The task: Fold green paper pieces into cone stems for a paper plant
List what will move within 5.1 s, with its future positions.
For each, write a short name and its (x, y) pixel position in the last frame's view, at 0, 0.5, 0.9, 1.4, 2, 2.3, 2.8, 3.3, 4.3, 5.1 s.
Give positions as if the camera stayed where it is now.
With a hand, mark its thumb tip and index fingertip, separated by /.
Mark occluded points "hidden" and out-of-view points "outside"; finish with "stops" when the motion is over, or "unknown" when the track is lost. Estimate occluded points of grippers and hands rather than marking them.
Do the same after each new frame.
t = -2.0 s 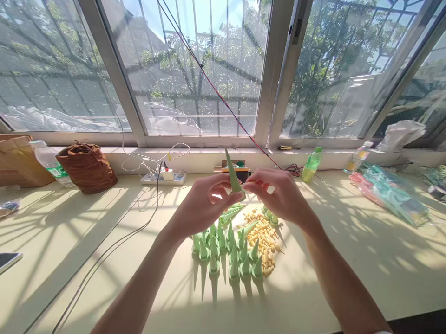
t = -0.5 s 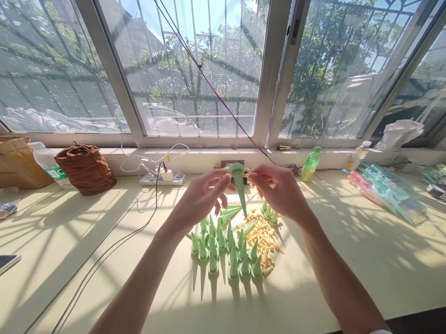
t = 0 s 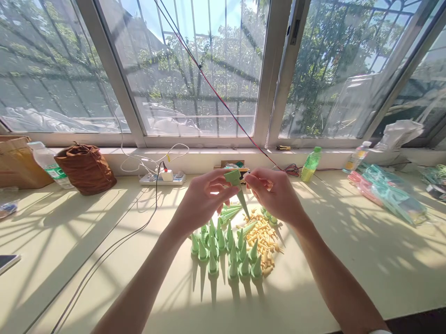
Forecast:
green paper cone: (238, 187) (237, 172) (237, 186) (235, 173) (239, 176) (238, 188) (242, 192) (237, 179) (238, 187) (239, 181)
left hand: (242, 191)/(240, 176) (241, 185)/(234, 171) (236, 180)/(238, 198) (243, 190)/(242, 180) (230, 171)/(234, 187) (238, 181)/(237, 204) (244, 195)/(234, 188) (244, 191)/(234, 180) (238, 181)/(241, 200) (242, 194)/(245, 185)

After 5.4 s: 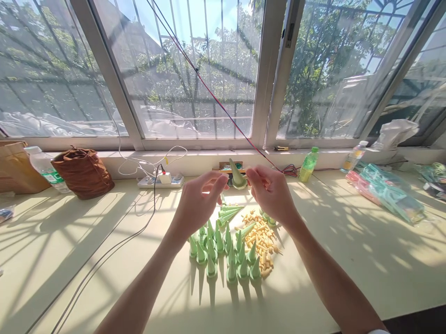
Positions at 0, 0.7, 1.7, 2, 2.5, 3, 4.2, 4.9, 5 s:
green paper cone: (238, 176) (237, 197) (237, 174) (232, 189) (234, 190) (236, 184) (239, 195) (236, 180) (235, 184)
left hand: (231, 179)/(230, 184) (237, 190)/(232, 206) (235, 184)/(231, 192) (230, 178)/(239, 208) (237, 194)/(236, 205) (241, 197)/(242, 187) (243, 198)/(238, 193) (229, 176)/(235, 202) (227, 175)/(237, 209)
right hand: (246, 170)/(255, 190) (240, 179)/(252, 197) (247, 169)/(255, 189) (240, 179)/(249, 196) (239, 180)/(254, 196) (241, 175)/(254, 195) (239, 178)/(257, 195) (245, 172)/(254, 192) (243, 175)/(253, 194)

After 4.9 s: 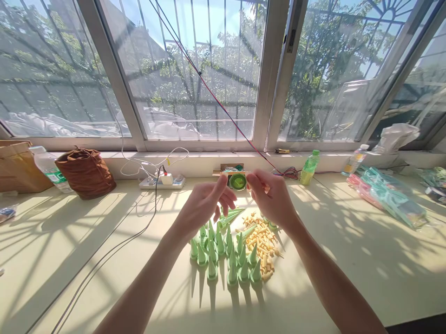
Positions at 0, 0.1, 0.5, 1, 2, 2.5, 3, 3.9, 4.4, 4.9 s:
green paper cone: (238, 182) (237, 185) (238, 195) (233, 183) (240, 188) (239, 196) (241, 200) (237, 185) (237, 193) (233, 185)
left hand: (231, 177)/(236, 204) (229, 176)/(239, 210) (236, 185)/(240, 211) (242, 199)/(243, 189) (241, 195)/(244, 182) (239, 189)/(241, 216) (245, 202)/(237, 206) (231, 179)/(238, 207) (238, 196)/(240, 210) (244, 203)/(245, 195)
right hand: (247, 174)/(256, 194) (245, 177)/(254, 195) (244, 180)/(255, 199) (242, 179)/(255, 198) (245, 175)/(253, 196) (245, 179)/(258, 197) (243, 180)/(255, 198) (245, 175)/(252, 195) (241, 181)/(255, 199) (241, 181)/(255, 199)

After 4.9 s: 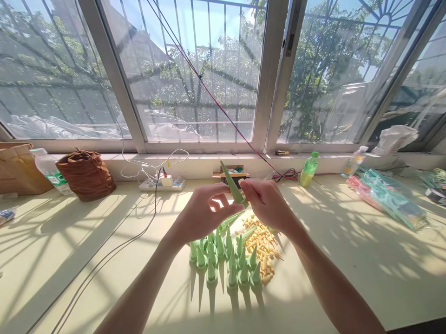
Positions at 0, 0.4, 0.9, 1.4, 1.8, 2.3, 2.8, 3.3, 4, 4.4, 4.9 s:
green paper cone: (233, 186) (235, 188) (239, 186) (237, 194) (238, 197) (240, 198) (241, 195) (233, 194) (229, 198) (228, 200) (227, 201)
left hand: (244, 205)/(245, 197) (241, 202)/(245, 195) (239, 194)/(237, 183) (239, 189)/(242, 202) (242, 198)/(236, 188) (244, 201)/(235, 188) (245, 200)/(236, 187) (238, 189)/(234, 179) (237, 186)/(240, 183) (238, 189)/(242, 188) (238, 191)/(240, 199)
right hand: (241, 183)/(255, 201) (241, 181)/(256, 199) (244, 176)/(255, 197) (242, 181)/(254, 198) (240, 182)/(250, 200) (240, 180)/(251, 199) (240, 178)/(254, 199) (236, 184)/(244, 200) (230, 193)/(244, 206) stops

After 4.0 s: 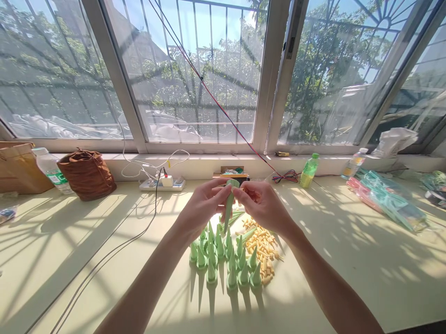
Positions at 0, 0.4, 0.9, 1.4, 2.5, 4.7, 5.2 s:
green paper cone: (230, 199) (229, 201) (228, 202) (227, 200) (229, 204) (208, 196) (215, 194)
small yellowish stick: hidden hidden hidden hidden hidden (244, 202) (240, 186)
left hand: (238, 186)/(241, 184) (239, 189)/(243, 189) (239, 192)/(241, 199) (236, 189)/(239, 181) (238, 193)/(246, 184) (215, 187)/(208, 187) (220, 189)/(213, 187)
right hand: (231, 193)/(245, 206) (231, 193)/(247, 208) (228, 195)/(245, 209) (234, 194)/(239, 199) (235, 206)/(240, 208) (242, 208)/(242, 204) (240, 185)/(245, 191)

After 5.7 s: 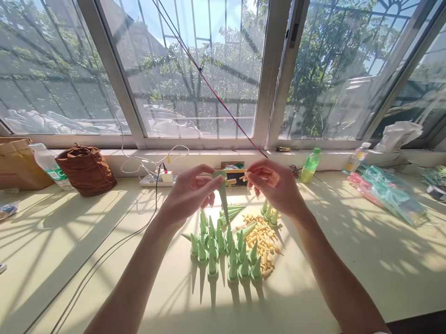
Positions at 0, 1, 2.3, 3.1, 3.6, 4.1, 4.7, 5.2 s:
green paper cone: (222, 189) (227, 188) (226, 183) (227, 183) (225, 183) (224, 180) (223, 179) (226, 182)
small yellowish stick: (244, 176) (243, 177) (237, 179) (236, 181) (235, 180) (235, 179) (234, 178) (235, 181)
left hand: (227, 180)/(220, 181) (230, 182)/(223, 178) (234, 185)/(230, 171) (238, 189)/(230, 172) (237, 189)/(229, 171) (235, 186)/(228, 170) (234, 185)/(227, 170) (237, 189)/(229, 173)
right hand: (247, 176)/(248, 174) (246, 180)/(244, 175) (242, 184)/(239, 179) (242, 178)/(242, 191) (240, 182)/(238, 183) (240, 185)/(237, 179) (239, 184)/(239, 178) (240, 180)/(242, 190)

